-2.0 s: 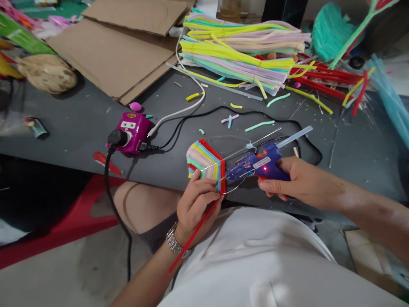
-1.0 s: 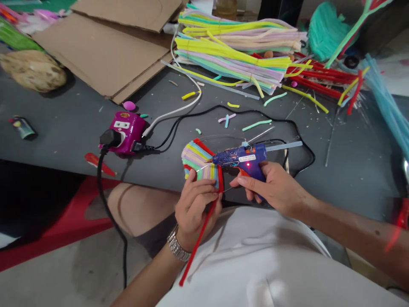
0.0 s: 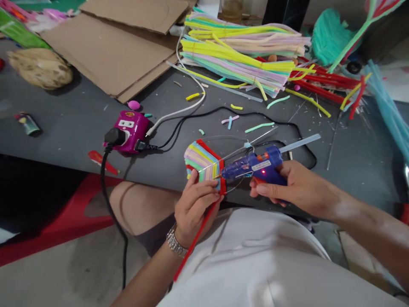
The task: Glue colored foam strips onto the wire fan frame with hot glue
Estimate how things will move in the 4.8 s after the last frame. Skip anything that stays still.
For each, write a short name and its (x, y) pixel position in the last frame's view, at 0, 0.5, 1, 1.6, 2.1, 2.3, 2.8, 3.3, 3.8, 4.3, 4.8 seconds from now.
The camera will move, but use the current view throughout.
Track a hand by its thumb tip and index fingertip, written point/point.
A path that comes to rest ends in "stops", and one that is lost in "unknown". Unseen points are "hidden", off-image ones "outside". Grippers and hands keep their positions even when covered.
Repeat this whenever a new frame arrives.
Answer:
blue hot glue gun: (261, 165) (259, 174) (257, 174) (257, 176) (257, 175) (258, 177) (294, 169) (337, 168) (396, 155) (368, 173) (350, 177)
wire fan frame with colored stripes: (206, 165) (206, 166) (206, 166) (206, 166) (207, 166) (206, 167) (207, 163) (208, 164) (211, 158) (212, 160) (205, 159)
red fuzzy strip: (197, 237) (201, 243) (200, 247) (198, 244) (194, 242) (193, 241) (199, 197) (211, 176) (210, 174) (218, 163) (232, 161)
left hand: (219, 197)/(220, 199) (218, 198)/(218, 204) (217, 199)/(218, 204) (216, 199)/(218, 204) (217, 198)/(218, 204) (215, 198)/(218, 203) (218, 191)/(220, 195) (223, 189)/(225, 191) (223, 187)/(228, 181) (227, 187)/(228, 185) (226, 190)/(227, 184)
right hand: (250, 190)/(253, 189) (258, 194)/(269, 196) (257, 193)/(270, 195) (257, 198)/(271, 199) (256, 195)/(264, 196) (257, 196)/(265, 197) (280, 187)/(285, 193) (321, 181)/(305, 183) (377, 157)/(343, 158) (372, 185)/(378, 182) (218, 178)/(221, 181)

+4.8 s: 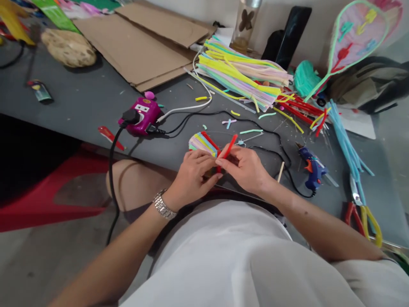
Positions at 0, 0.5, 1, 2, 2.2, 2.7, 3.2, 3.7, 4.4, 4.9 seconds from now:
wire fan frame with colored stripes: (206, 146) (203, 151) (202, 151) (203, 150) (203, 150) (202, 145) (201, 144) (200, 142) stops
red fuzzy strip: (228, 150) (235, 151) (236, 151) (230, 152) (229, 153) (230, 152) (230, 150) (231, 151) (222, 141) (218, 142)
wooden stick: (281, 172) (281, 172) (281, 172) (278, 178) (278, 178) (280, 173) (227, 166) (225, 170) (225, 170) (221, 171)
left hand: (220, 174)/(220, 169) (216, 177)/(214, 171) (212, 177)/(214, 173) (210, 178)/(216, 177) (210, 176)/(215, 177) (214, 172)/(214, 175) (213, 169)/(216, 174) (210, 169)/(214, 173) (214, 167)/(218, 167) (215, 167)/(217, 167)
right hand: (216, 160)/(217, 164) (213, 159)/(221, 165) (221, 156)/(226, 162) (240, 150)/(248, 148) (282, 170)/(287, 176) (271, 176)/(278, 182) (224, 172)/(221, 172) (223, 173)/(219, 176) (223, 173)/(220, 175) (219, 174)/(218, 179)

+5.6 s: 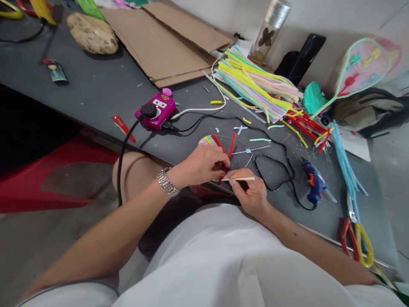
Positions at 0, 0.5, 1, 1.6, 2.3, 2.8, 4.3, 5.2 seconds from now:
wire fan frame with colored stripes: (213, 143) (218, 162) (217, 162) (214, 119) (224, 128) (225, 125) (243, 135) (249, 138)
wooden stick: (238, 179) (308, 155) (323, 165) stops
left hand: (224, 171)/(227, 170) (216, 152)/(221, 150) (205, 184)/(213, 176) (202, 103)/(199, 106) (205, 93)/(215, 106) (220, 135)/(220, 134) (240, 144)/(230, 137) (248, 152)/(239, 143)
right hand: (232, 179)/(230, 183) (297, 164)/(298, 160) (288, 161)/(283, 160) (259, 143)/(257, 146) (258, 181)/(257, 183) (260, 167)/(257, 168) (283, 145)/(278, 141) (278, 153)/(275, 149)

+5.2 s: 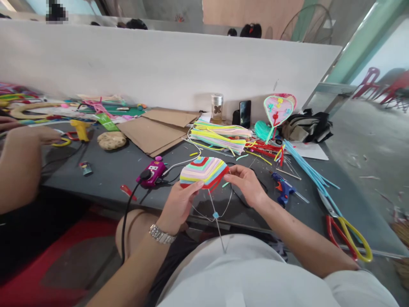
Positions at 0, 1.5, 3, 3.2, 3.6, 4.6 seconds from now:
wire fan frame with colored stripes: (205, 173) (192, 167) (191, 194) stops
red fuzzy strip: hidden hidden (198, 189) (199, 191) (196, 221) (190, 234)
left hand: (205, 182)/(203, 178) (177, 169)/(184, 167) (206, 211)/(203, 213) (206, 211)/(201, 209) (204, 211)/(204, 211) (201, 211)/(204, 211)
right hand: (224, 177)/(226, 174) (224, 173)/(214, 182) (199, 195)/(202, 195) (199, 198)/(202, 197) (215, 209)/(208, 211) (215, 213)/(202, 205)

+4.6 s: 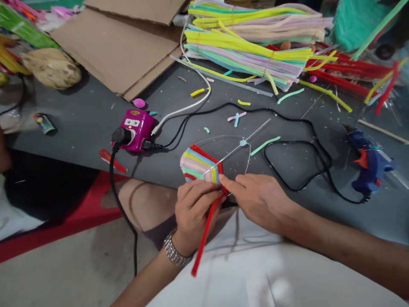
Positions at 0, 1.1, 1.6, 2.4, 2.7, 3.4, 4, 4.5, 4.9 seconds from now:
red fuzzy strip: (205, 235) hidden hidden (196, 217) (198, 217) (199, 207) (200, 204) (203, 205) (186, 188)
scissors with red and yellow handles: outside outside (374, 209) (271, 200) (270, 199) (269, 203) (270, 204) (269, 205) (284, 195)
right hand: (240, 192)/(219, 178) (393, 199)/(368, 190) unknown

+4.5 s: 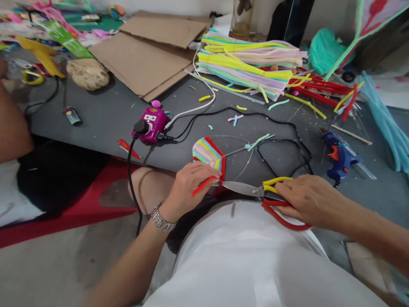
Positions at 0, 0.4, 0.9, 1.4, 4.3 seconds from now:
red fuzzy strip: (205, 184) (192, 170) (218, 168) (247, 166) hidden
scissors with red and yellow handles: (261, 193) (274, 183) outside outside outside
right hand: (273, 202)/(283, 198) (290, 195)/(300, 193) outside (356, 185)/(344, 178) unknown

